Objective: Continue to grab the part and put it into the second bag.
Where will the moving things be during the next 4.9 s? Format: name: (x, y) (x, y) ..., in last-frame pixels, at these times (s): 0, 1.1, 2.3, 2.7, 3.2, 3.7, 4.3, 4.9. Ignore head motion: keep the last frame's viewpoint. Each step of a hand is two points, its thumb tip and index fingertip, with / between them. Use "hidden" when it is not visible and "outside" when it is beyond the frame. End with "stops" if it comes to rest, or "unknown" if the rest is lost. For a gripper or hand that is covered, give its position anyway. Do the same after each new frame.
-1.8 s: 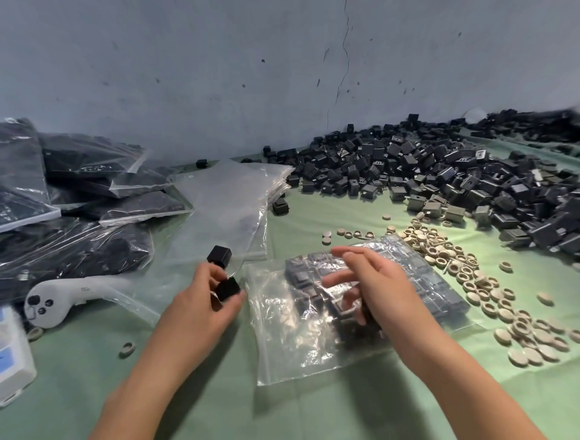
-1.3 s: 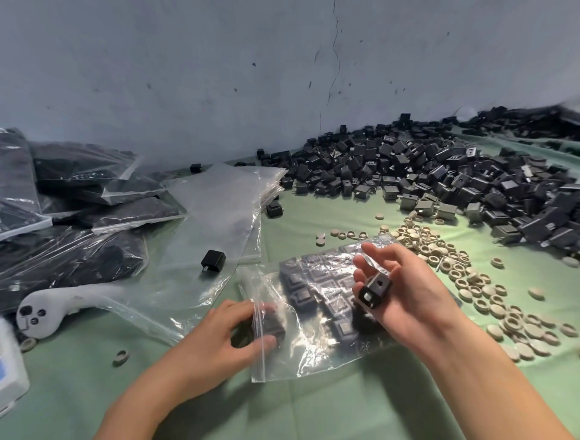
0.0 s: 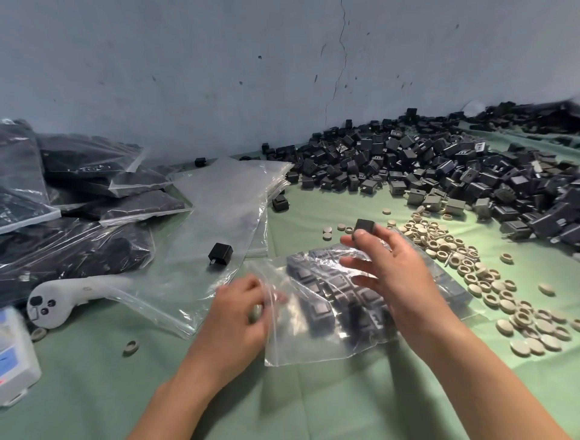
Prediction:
clear zip bag of black chargers: (353, 304) (353, 303) (351, 298) (351, 295) (351, 296) (330, 298) stops
black charger plug: (364, 228) (276, 320) (324, 340) (332, 337) (332, 337) (332, 337) hidden hidden
left hand: (282, 305)/(292, 307) (272, 326)/(283, 310) (305, 332)/(282, 338) (292, 336)/(270, 338) (293, 295)/(300, 338) (242, 240)/(240, 263) (304, 188)/(280, 173) (291, 175)/(272, 165)
right hand: (358, 230)/(358, 225) (341, 261)/(336, 236) (347, 259)/(342, 235) (347, 262)/(342, 247) (344, 269)/(338, 257) (349, 243)/(338, 233) (381, 211)/(372, 205) (386, 207)/(376, 201)

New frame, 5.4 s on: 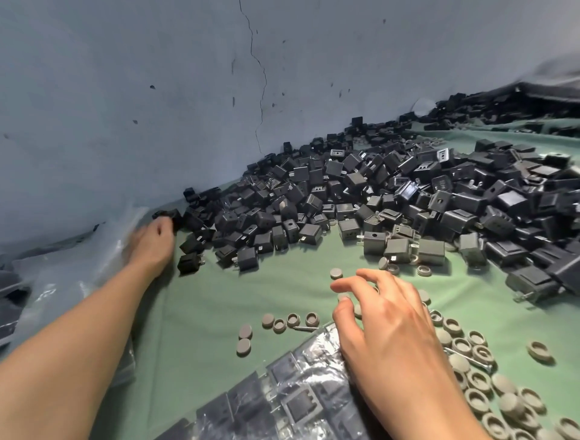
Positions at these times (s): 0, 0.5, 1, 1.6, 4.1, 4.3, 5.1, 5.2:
handful of black chargers: hidden hidden (230, 243) (243, 262) hidden hidden outside outside
left hand: (168, 218)/(175, 229) (175, 205)/(194, 218) (232, 209)/(242, 221) (258, 280)/(248, 240) unknown
right hand: (339, 292)/(325, 276) (359, 282)/(339, 265) (365, 285)/(349, 266) (356, 290)/(345, 274) unknown

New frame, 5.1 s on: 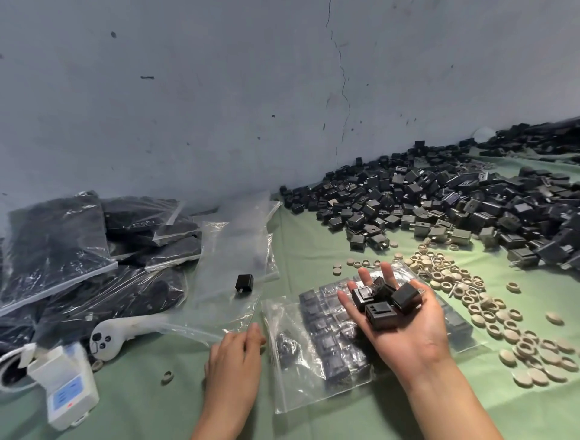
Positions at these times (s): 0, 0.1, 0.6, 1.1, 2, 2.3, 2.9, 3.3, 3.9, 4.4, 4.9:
clear zip bag of black chargers: (353, 336) (353, 336) (355, 334) (356, 338) (348, 338) (348, 338) (341, 340) (347, 335) (346, 334) (346, 334) (344, 338)
handful of black chargers: (385, 303) (384, 304) (378, 305) (375, 305) (368, 316) (372, 304) (371, 303) (367, 302) (352, 314) (360, 311) (362, 310)
black charger plug: (382, 315) (381, 316) (375, 316) (371, 318) (353, 337) (245, 340) (288, 351) hidden hidden hidden hidden
black charger plug: hidden hidden hidden hidden hidden (353, 306) (353, 306) (350, 306) (330, 317) (278, 352) hidden
black charger plug: (406, 298) (406, 298) (398, 299) (394, 299) (379, 314) (391, 306) (389, 305) (384, 304) (356, 322) (363, 317) (364, 317)
left hand: (254, 326)/(265, 341) (259, 343)/(266, 351) (286, 352)/(300, 332) (285, 343)/(296, 314) (370, 341)/(359, 321) (250, 321)/(246, 329) (295, 351)/(285, 335) (281, 329)/(291, 313) (337, 317)/(332, 312) (265, 368)/(275, 333) (297, 360)/(287, 350)
right hand: (408, 276)/(385, 262) (408, 277)/(385, 263) (400, 279)/(377, 264) (396, 278)/(374, 264) (380, 290)/(360, 283) (391, 284)/(373, 275) (388, 285)/(370, 275) (384, 283)/(366, 276) (363, 285)/(349, 283) (366, 284)/(353, 279) (366, 283)/(354, 277)

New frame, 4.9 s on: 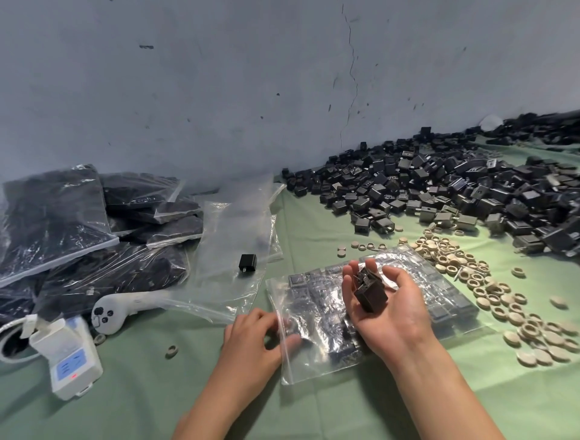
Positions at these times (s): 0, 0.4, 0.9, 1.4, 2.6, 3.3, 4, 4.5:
clear zip bag of black chargers: (358, 313) (370, 308) stops
handful of black chargers: (370, 289) (363, 289) (335, 330) hidden hidden hidden hidden hidden
black charger plug: (366, 276) (357, 272) (301, 284) (284, 343) hidden hidden hidden hidden
black charger plug: (372, 296) (366, 296) (335, 331) (364, 298) (288, 298) (278, 340) (315, 360) (315, 360)
left hand: (304, 336)/(292, 328) (280, 315)/(286, 312) (304, 294)/(301, 277) (283, 359)/(287, 334) (276, 325)/(278, 302) (270, 340)/(269, 336) (296, 363)/(299, 363) (259, 340)/(268, 322)
right hand: (375, 263)/(363, 257) (354, 263)/(350, 259) (314, 260)/(292, 284) (360, 261)/(349, 258) (280, 301)/(283, 288) (368, 315)/(364, 291) (367, 315)/(363, 295) (372, 313)/(365, 289)

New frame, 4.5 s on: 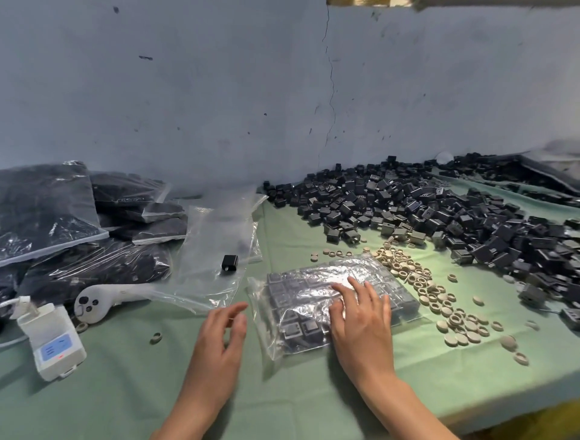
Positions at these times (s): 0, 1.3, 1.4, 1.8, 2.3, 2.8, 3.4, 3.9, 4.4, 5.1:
handful of black chargers: hidden (350, 230) (351, 229) (355, 231) (353, 222) (410, 253) (377, 296) (385, 301) (382, 298) (368, 299)
left hand: (245, 319)/(252, 306) (366, 238)/(348, 219) (364, 237)/(350, 221) (365, 238)/(354, 223) (364, 196)/(367, 214) (434, 240)/(420, 243) (257, 307)/(262, 306) (265, 294)/(275, 296) (258, 282)/(272, 285) (294, 287)/(293, 295)
right hand: (338, 302)/(333, 284) (396, 239)/(405, 224) (397, 238)/(406, 223) (394, 237)/(402, 223) (412, 230)/(408, 222) (423, 238)/(394, 230) (385, 267)/(370, 265) (391, 271)/(375, 269) (387, 268)/(373, 267) (371, 268)/(355, 268)

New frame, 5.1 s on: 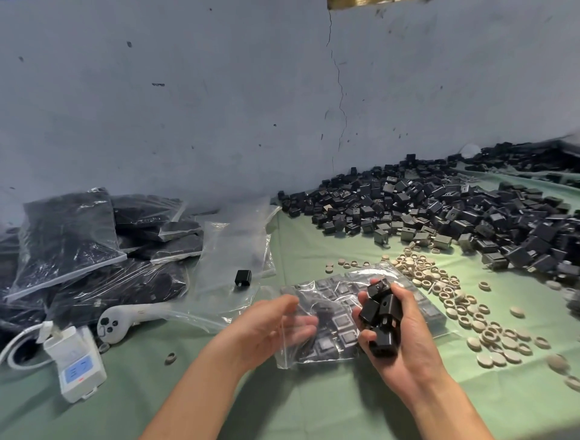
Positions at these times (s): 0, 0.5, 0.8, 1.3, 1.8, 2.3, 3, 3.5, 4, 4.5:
handful of black chargers: (382, 317) (379, 316) (364, 315) (336, 313) (356, 306) (353, 306) (359, 310) (345, 316) (369, 304) (370, 308)
black charger plug: (378, 289) (374, 288) (353, 286) (286, 294) (248, 306) hidden hidden hidden hidden hidden
black charger plug: hidden hidden hidden hidden hidden hidden hidden (340, 293) (245, 318) hidden
left hand: (303, 304)/(303, 313) (298, 300)/(301, 302) (299, 284)/(296, 267) (288, 301)/(287, 287) (265, 298)/(263, 304) (280, 294)/(286, 296) (292, 297)/(298, 302) (345, 294)/(349, 278) (249, 318)/(244, 307) (277, 311)/(279, 297)
right hand: (384, 281)/(367, 282) (379, 280)/(361, 283) (354, 280)/(341, 286) (322, 288)/(311, 276) (348, 272)/(335, 275) (345, 274)/(333, 278) (351, 273)/(337, 280) (345, 264)/(314, 288) (362, 286)/(358, 264) (362, 291)/(360, 268)

